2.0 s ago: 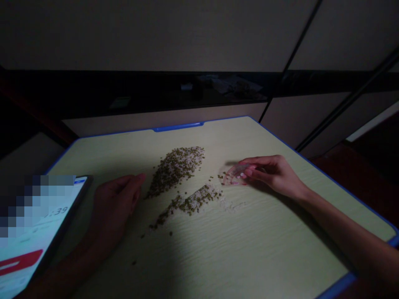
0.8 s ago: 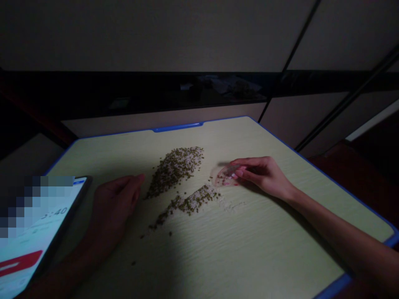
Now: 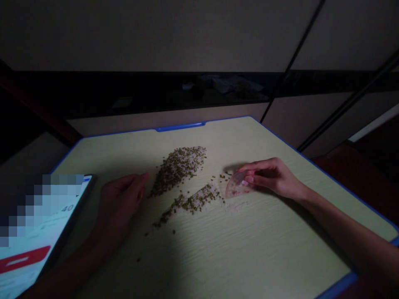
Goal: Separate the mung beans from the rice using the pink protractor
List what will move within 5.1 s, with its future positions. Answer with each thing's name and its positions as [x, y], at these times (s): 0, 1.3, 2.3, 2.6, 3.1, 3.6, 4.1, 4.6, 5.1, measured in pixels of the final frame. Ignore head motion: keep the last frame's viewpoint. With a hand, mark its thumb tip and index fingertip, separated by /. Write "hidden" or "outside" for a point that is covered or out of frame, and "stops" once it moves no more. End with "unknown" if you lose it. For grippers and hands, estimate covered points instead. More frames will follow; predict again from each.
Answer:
pink transparent protractor: [238, 184] [236, 181] [236, 185] [236, 183] [234, 178] [218, 173] [214, 173] [216, 175] [223, 177]
right hand: [244, 181]/[237, 175] [243, 178]/[235, 174] [243, 181]/[235, 176] [243, 180]/[235, 174] [243, 175]/[235, 169] [228, 170]/[220, 163] [226, 173]/[218, 168] [227, 174]/[216, 168] [233, 176]/[223, 171]

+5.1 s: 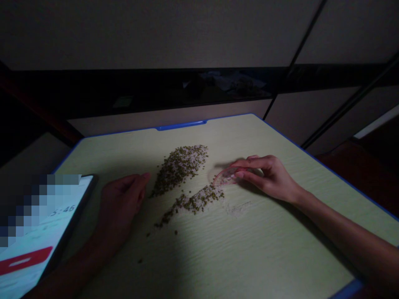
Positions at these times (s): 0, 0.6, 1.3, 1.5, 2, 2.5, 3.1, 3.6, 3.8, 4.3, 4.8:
pink transparent protractor: [225, 176] [226, 178] [229, 178] [232, 178] [239, 178] [242, 187] [236, 182] [240, 176] [236, 176] [243, 181] [241, 187]
right hand: [236, 175]/[226, 170] [238, 176]/[226, 171] [239, 179]/[227, 169] [241, 179]/[231, 167] [247, 178]/[238, 168] [250, 185]/[239, 176] [246, 182]/[235, 172] [248, 177]/[239, 166] [247, 176]/[237, 166] [251, 181]/[240, 171] [249, 185]/[237, 175]

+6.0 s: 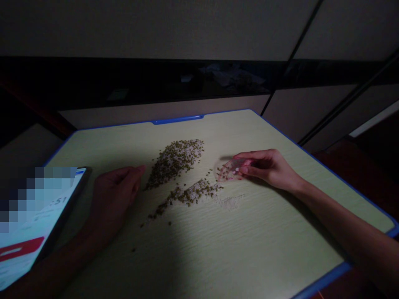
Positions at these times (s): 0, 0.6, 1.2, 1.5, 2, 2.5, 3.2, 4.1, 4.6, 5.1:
pink transparent protractor: [229, 170] [237, 176] [236, 180] [235, 185] [235, 174] [235, 174] [235, 178] [236, 173] stops
right hand: [240, 170]/[230, 161] [246, 176]/[235, 167] [245, 180]/[234, 170] [243, 184]/[231, 173] [244, 174]/[234, 164] [243, 173]/[232, 165] [243, 178]/[231, 169] [248, 175]/[241, 164] [244, 172]/[237, 163] [245, 176]/[236, 164]

